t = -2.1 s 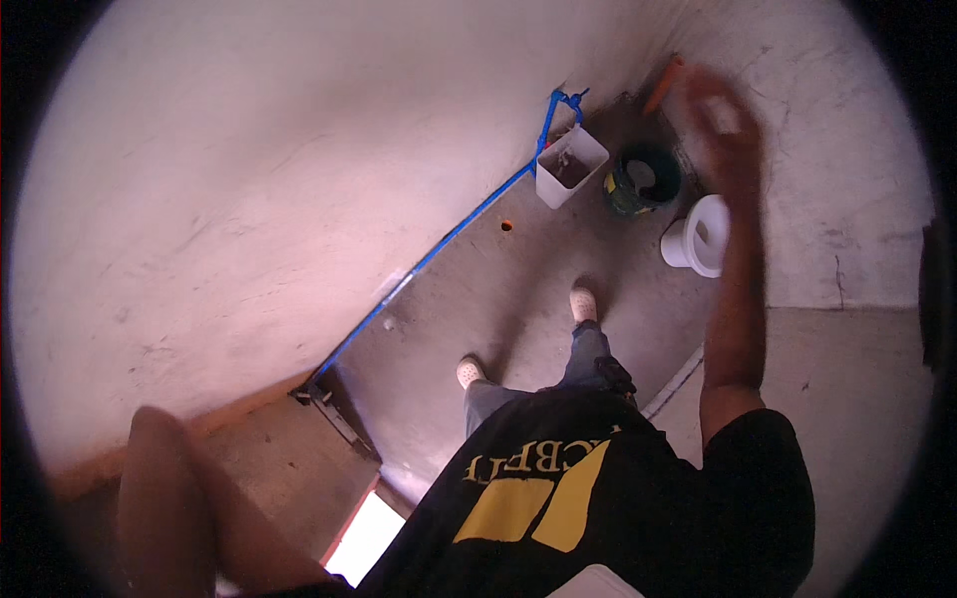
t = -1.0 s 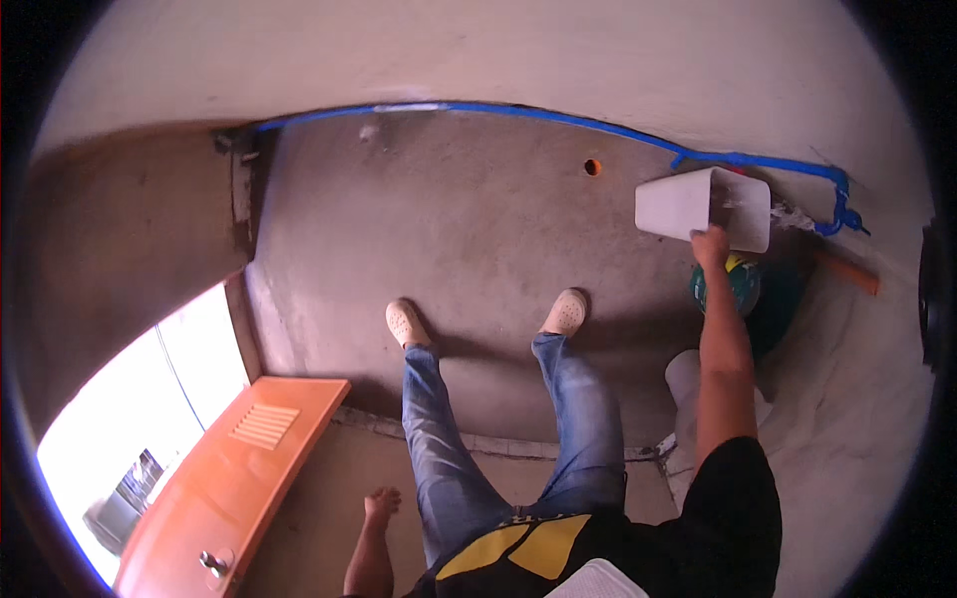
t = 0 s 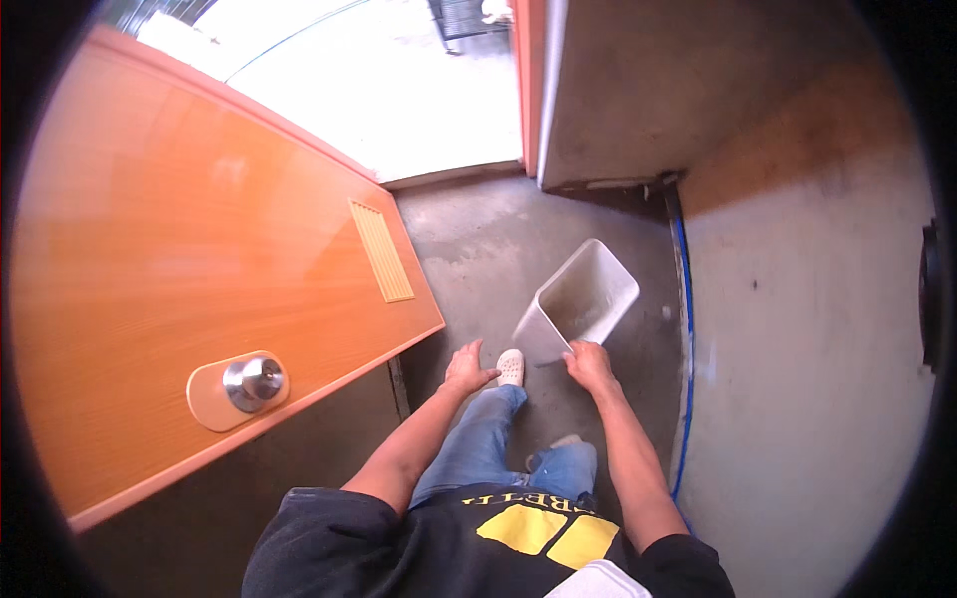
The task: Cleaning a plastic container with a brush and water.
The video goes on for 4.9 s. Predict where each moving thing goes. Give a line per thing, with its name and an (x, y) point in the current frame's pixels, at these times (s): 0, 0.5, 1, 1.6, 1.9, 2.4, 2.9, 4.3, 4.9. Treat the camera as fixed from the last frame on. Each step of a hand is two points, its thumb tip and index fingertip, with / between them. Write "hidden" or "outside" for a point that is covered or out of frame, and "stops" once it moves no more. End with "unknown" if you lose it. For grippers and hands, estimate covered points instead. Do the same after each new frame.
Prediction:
white rectangular plastic bin: (577, 302) (434, 142) (442, 123) (464, 141) (461, 135) (472, 135) (447, 111) (414, 67) (385, 96)
left hand: (496, 370)/(478, 339) (453, 213)/(393, 186) (434, 172)/(416, 169) (442, 194)/(442, 213) (442, 182)/(444, 206) (461, 189)/(465, 213) (450, 199)/(453, 203) (401, 71)/(389, 67) (342, 166)/(337, 177)
right hand: (566, 354)/(572, 351) (441, 184)/(456, 183) (434, 152)/(450, 156) (471, 117)/(476, 123) (478, 102)/(486, 106) (489, 96)/(496, 98) (443, 93)/(447, 91) (494, 49)/(489, 52) (448, 88)/(450, 90)

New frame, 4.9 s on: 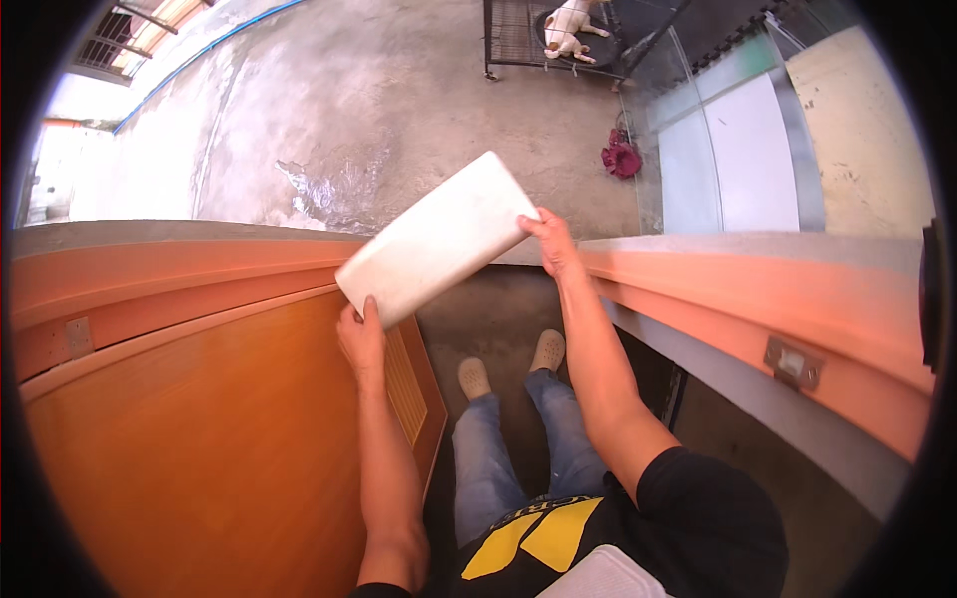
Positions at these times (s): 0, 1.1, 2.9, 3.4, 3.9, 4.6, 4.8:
white rectangular plastic bin: (438, 241) (587, 394) (589, 355) (610, 344) (599, 518) (597, 565) (602, 558)
blue and grey scrub brush: hidden hidden (667, 385) (572, 492) (549, 577) (535, 588) (556, 586)
left hand: (364, 304)/(354, 306) (542, 395)/(530, 391) (561, 354)/(557, 342) (586, 347)/(580, 336) (602, 511)/(602, 499) (613, 558)/(613, 553) (623, 551)/(623, 547)
right hand: (515, 214)/(513, 209) (585, 450)/(588, 447) (671, 396)/(667, 397) (569, 500)/(565, 498) (533, 581)/(534, 576) (523, 597)/(520, 595) (541, 596)/(538, 594)

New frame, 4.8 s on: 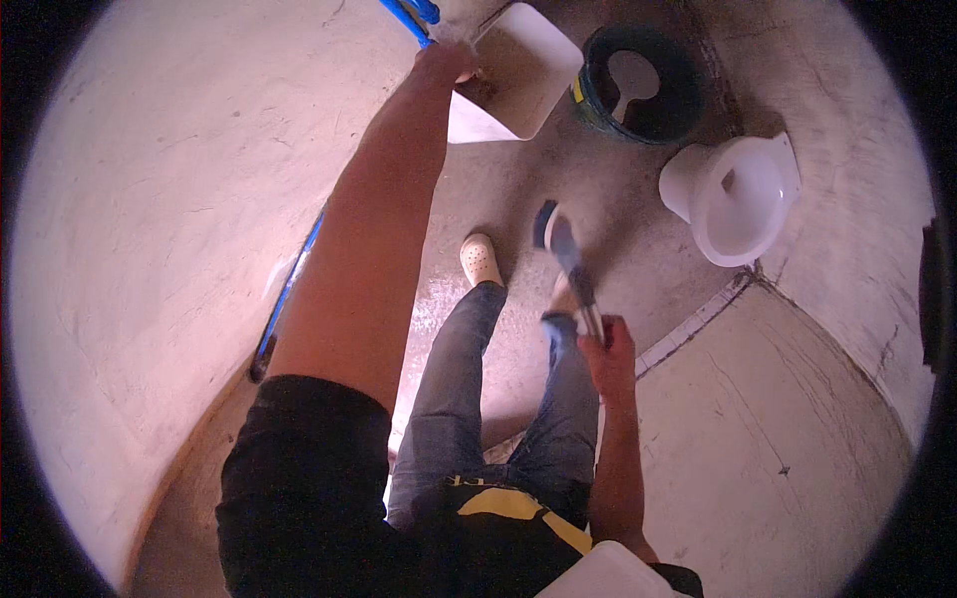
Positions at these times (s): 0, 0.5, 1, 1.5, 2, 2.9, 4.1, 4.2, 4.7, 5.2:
white rectangular plastic bin: (511, 75) (522, 65) (495, 79) (476, 122) (479, 133) (470, 143) (481, 143) (491, 137) (476, 116) (486, 119)
blue and grey scrub brush: (573, 269) (450, 41) (522, 79) (479, 125) (479, 144) (479, 171) (476, 126) (456, 126) (459, 103) (460, 104)
left hand: (456, 63)/(453, 64) (455, 63)/(449, 62) (461, 100)/(452, 107) (444, 156)/(441, 163) (451, 170)/(446, 171) (440, 179)/(436, 181) (418, 157)/(410, 152) (421, 139)/(416, 132) (407, 123)/(401, 126) (444, 154)/(426, 142)
right hand: (585, 337)/(595, 326) (450, 22)/(439, 25) (530, 113)/(543, 93) (494, 139)/(501, 134) (488, 173)/(494, 166) (503, 180)/(505, 173) (486, 131)/(489, 127) (474, 130)/(475, 125) (474, 96)/(476, 92) (447, 133)/(441, 124)

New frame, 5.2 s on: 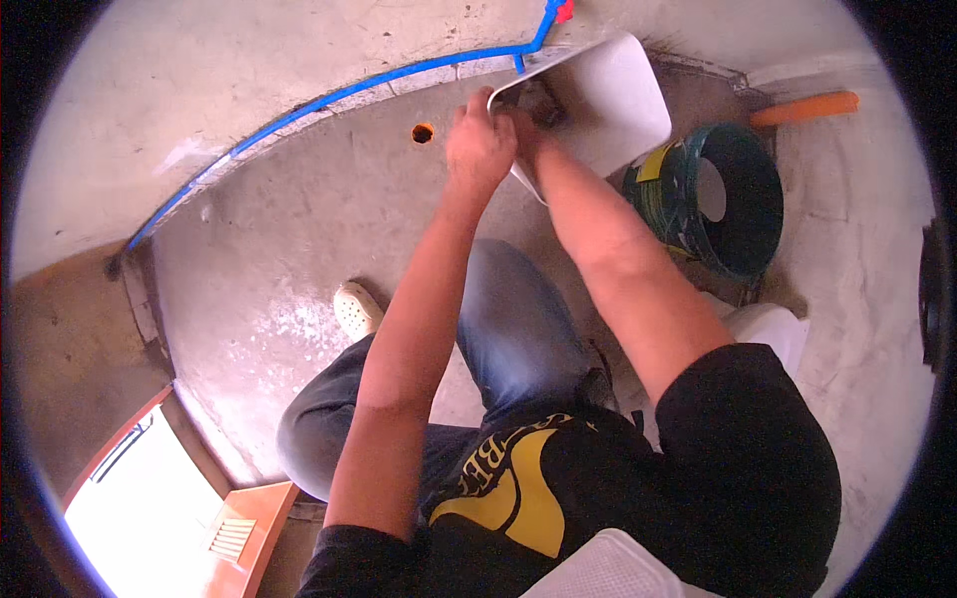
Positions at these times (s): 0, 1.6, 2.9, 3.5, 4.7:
white rectangular plastic bin: (580, 114) (580, 168) (584, 165) (576, 172) (597, 149)
blue and grey scrub brush: (523, 105) (571, 123) (546, 143) (531, 156) (553, 116)
left hand: (497, 116)/(484, 90) (499, 134)/(503, 104) (509, 125)/(505, 98) (494, 139)/(489, 116) (518, 111)/(504, 92)
right hand: (487, 123)/(487, 112) (589, 145)/(588, 145) (587, 162)/(589, 161) (554, 175)/(560, 172) (563, 120)/(565, 116)

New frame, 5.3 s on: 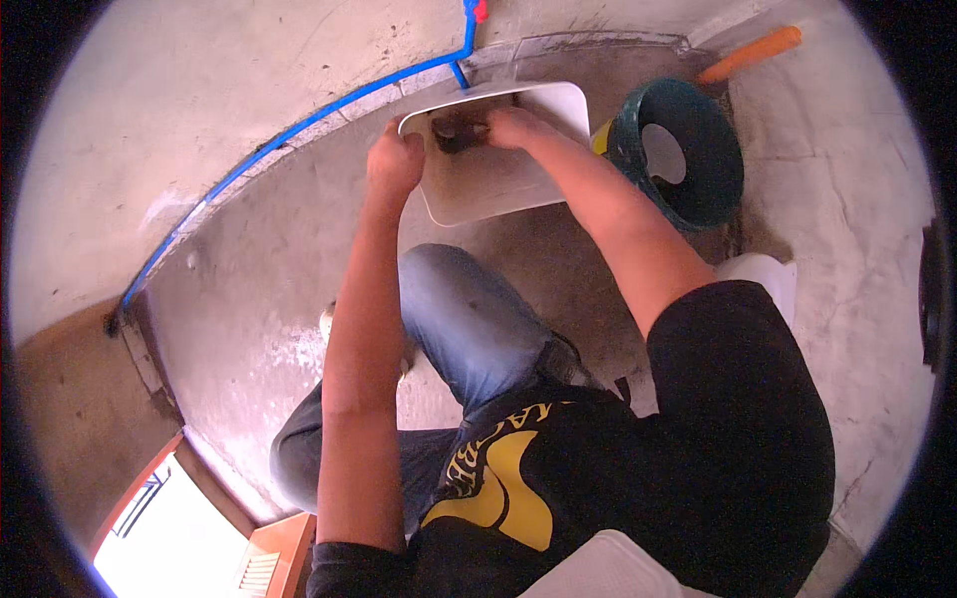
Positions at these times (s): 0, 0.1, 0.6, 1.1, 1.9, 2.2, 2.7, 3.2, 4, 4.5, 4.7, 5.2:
white rectangular plastic bin: (493, 151) (495, 150) (507, 140) (554, 81) (522, 95) (507, 99) (523, 89) (550, 119) (553, 126) (494, 97) (521, 85) (472, 97)
blue and grey scrub brush: (465, 133) (473, 125) (513, 102) (520, 79) (485, 97) (479, 91) (474, 124) hidden hidden hidden (487, 113) (517, 76)
left hand: (409, 135)/(400, 121) (414, 127)/(406, 113) (430, 132)/(416, 119) (474, 137)/(462, 121) (455, 153)/(447, 131) (444, 142)/(438, 120) (459, 137)/(443, 120) (489, 134)/(462, 117) (479, 126)/(462, 113) (442, 140)/(431, 130) (454, 125)/(448, 117) (403, 111)/(394, 115)
right hand: (475, 134)/(476, 129) (492, 135)/(492, 132) (524, 121)/(524, 118) (493, 97)/(493, 96) (472, 117)/(477, 115) (475, 114)/(486, 107) (476, 135)/(476, 128) (514, 118)/(519, 108) (503, 143)/(504, 124) (450, 144)/(451, 139) (493, 120)/(495, 119) (546, 74)/(539, 67)

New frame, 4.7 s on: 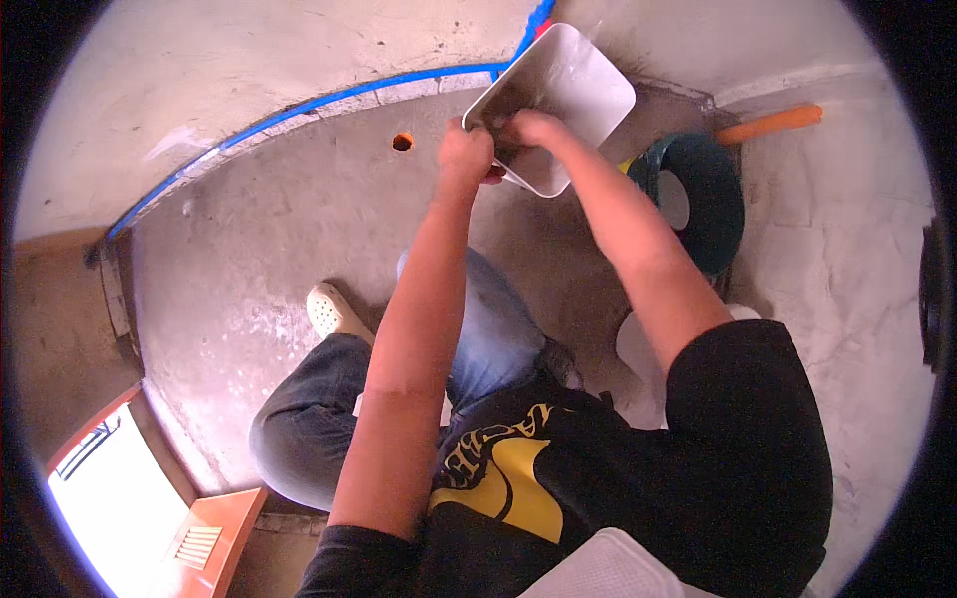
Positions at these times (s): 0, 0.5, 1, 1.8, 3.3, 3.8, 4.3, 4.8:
white rectangular plastic bin: (549, 108) (502, 110) (376, 153) (339, 155) (358, 158) (422, 168) (413, 168) (473, 143)
blue and grey scrub brush: (504, 129) (545, 99) (419, 136) (441, 168) (517, 152) (541, 147) (556, 108) (580, 100)
left hand: (478, 133)/(471, 125) (434, 109)/(422, 111) (377, 106)/(361, 100) (415, 103)/(381, 100) (427, 179)/(423, 159) (377, 68)/(363, 80) (310, 138)/(305, 154) (362, 160)/(374, 175)
right hand: (509, 137)/(510, 136) (573, 102)/(567, 94) (431, 152)/(438, 139) (463, 188)/(468, 178) (519, 173)/(521, 179) (550, 164)/(555, 166) (576, 113)/(568, 128) (601, 114)/(593, 124)

